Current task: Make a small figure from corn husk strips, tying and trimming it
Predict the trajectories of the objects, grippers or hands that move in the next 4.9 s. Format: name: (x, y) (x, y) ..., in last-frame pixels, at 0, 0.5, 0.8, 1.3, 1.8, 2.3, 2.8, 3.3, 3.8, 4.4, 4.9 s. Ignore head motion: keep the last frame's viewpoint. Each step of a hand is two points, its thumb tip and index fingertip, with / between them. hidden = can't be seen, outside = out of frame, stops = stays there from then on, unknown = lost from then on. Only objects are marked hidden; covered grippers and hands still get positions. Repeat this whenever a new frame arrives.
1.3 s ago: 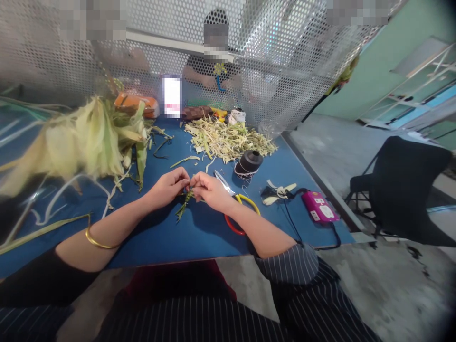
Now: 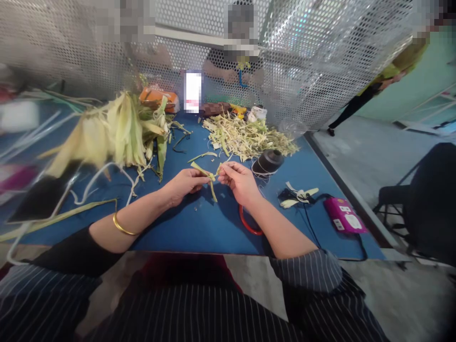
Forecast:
small corn husk figure: (211, 177) (205, 177) (196, 169) (193, 163) (195, 155) (197, 146) (203, 152) (203, 153) (204, 150) (215, 159) (225, 182)
red and yellow handled scissors: (248, 209) (248, 209) (248, 209) (248, 198) (243, 160) (231, 176) (228, 177) (227, 179) (246, 161) (246, 162) (244, 167)
left hand: (212, 180)/(212, 178) (208, 176)/(205, 181) (199, 170)/(197, 175) (197, 165)/(192, 170) unknown
right hand: (223, 166)/(223, 168) (226, 164)/(226, 166) (243, 183)/(245, 181) (254, 210)/(255, 193) (237, 161)/(230, 161) (219, 184)/(221, 179) (217, 182)/(219, 180) (215, 184)/(223, 188) (240, 162)/(235, 162) (234, 167)/(238, 158) (230, 172)/(232, 164)

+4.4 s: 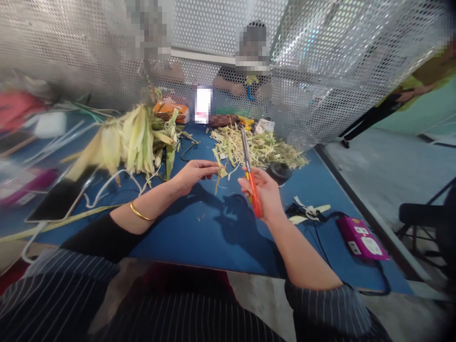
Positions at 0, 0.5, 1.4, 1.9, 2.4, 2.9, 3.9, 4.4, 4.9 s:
small corn husk figure: (220, 170) (229, 194) (233, 181) (229, 181) (199, 150) (207, 159) (211, 160) (224, 178) (229, 175)
red and yellow handled scissors: (250, 177) (249, 182) (257, 181) (254, 181) (245, 189) (243, 191) (251, 180) (240, 188) (254, 182)
left hand: (219, 170)/(223, 170) (230, 191)/(233, 196) (233, 184)/(233, 182) (230, 182)/(228, 185) (205, 149)/(203, 154) (214, 162)/(214, 164) (211, 156)/(215, 156) (229, 175)/(226, 174) (228, 178)/(231, 171)
right hand: (239, 180)/(243, 170) (235, 185)/(237, 176) (241, 180)/(246, 172) (235, 184)/(243, 171) (234, 197)/(238, 184) (234, 198)/(235, 184) (239, 188)/(241, 173) (229, 189)/(235, 176) (241, 186)/(239, 175)

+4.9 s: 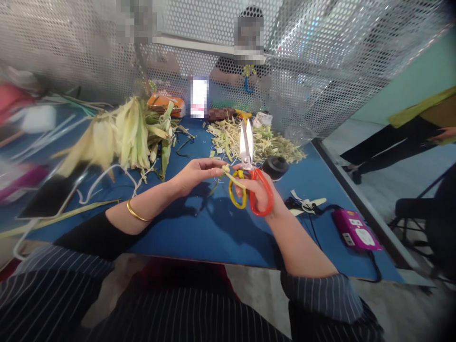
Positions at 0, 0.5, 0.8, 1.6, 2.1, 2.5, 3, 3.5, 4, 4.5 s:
small corn husk figure: (225, 169) (214, 157) (201, 145) (208, 154) (211, 156) (212, 158) (211, 159) (209, 157) (207, 156) (214, 164)
red and yellow handled scissors: (249, 174) (256, 171) (246, 183) (241, 183) (238, 183) (236, 186) (234, 186) (236, 184) (233, 191) (232, 198)
left hand: (224, 172)/(228, 165) (219, 164)/(218, 162) (209, 151)/(205, 148) (214, 160)/(212, 155) (216, 162)/(214, 156) (217, 165)/(215, 159) (217, 165)/(215, 160) (217, 162)/(214, 159) (212, 152)/(212, 156) (222, 167)/(219, 168)
right hand: (238, 180)/(236, 169) (241, 174)/(246, 163) (235, 188)/(237, 181) (229, 185)/(231, 182) (226, 188)/(229, 182) (225, 187)/(226, 189) (223, 189)/(225, 192) (226, 184)/(231, 190) (231, 192)/(235, 184) (239, 194)/(241, 190)

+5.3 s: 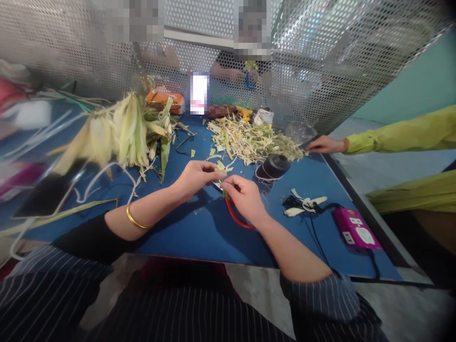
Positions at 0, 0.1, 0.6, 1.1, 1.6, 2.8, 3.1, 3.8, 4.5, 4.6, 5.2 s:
right hand: (224, 184)/(224, 191) (227, 181)/(224, 187) (254, 166)/(249, 171) (227, 181)/(227, 186) (229, 181)/(225, 179) (221, 183)/(226, 189) (222, 182)/(224, 188) (224, 184)/(227, 192) (231, 181)/(228, 185) (231, 180)/(228, 184) (227, 182)/(228, 186)

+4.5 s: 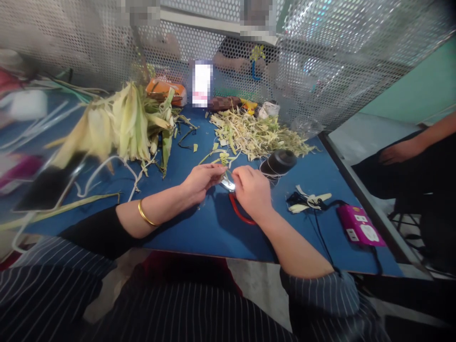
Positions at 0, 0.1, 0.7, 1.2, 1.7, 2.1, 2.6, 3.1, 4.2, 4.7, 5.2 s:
small corn husk figure: (224, 161) (223, 160) (229, 165) (227, 165) (225, 164) (224, 164) (221, 160) (221, 160) (218, 159) (222, 161) (230, 177)
left hand: (229, 169)/(224, 171) (228, 168)/(224, 170) (232, 172)/(229, 173) (233, 171)/(230, 175) (233, 170)/(227, 177) (232, 172)/(225, 177) (230, 166)/(224, 169) (229, 166)/(223, 169) (228, 165)/(221, 167) (232, 169)/(224, 174) (236, 187)/(231, 188)
right hand: (235, 176)/(232, 181) (235, 175)/(232, 179) (231, 177)/(232, 182) (232, 180)/(232, 183) (230, 179)/(231, 184) (235, 177)/(235, 183) (229, 177)/(233, 185) (231, 178)/(233, 186) (224, 182)/(228, 182) (230, 178)/(228, 176) (233, 172)/(234, 170)

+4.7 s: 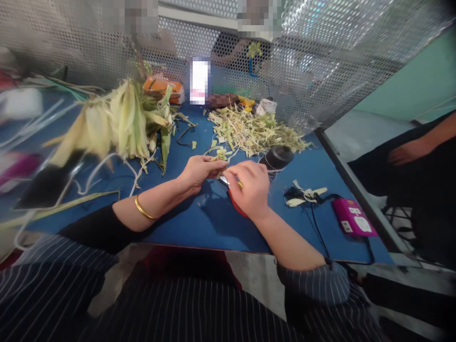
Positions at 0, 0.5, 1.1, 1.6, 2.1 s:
small corn husk figure: (222, 157) (229, 172) (232, 170) (241, 166) hidden
left hand: (231, 165)/(224, 169) (235, 182)/(230, 183) (237, 179)/(228, 184) (216, 143)/(218, 159) (222, 157)/(222, 164)
right hand: (229, 174)/(228, 171) (232, 167)/(233, 166) (242, 160)/(237, 163) (249, 159)/(248, 162) unknown

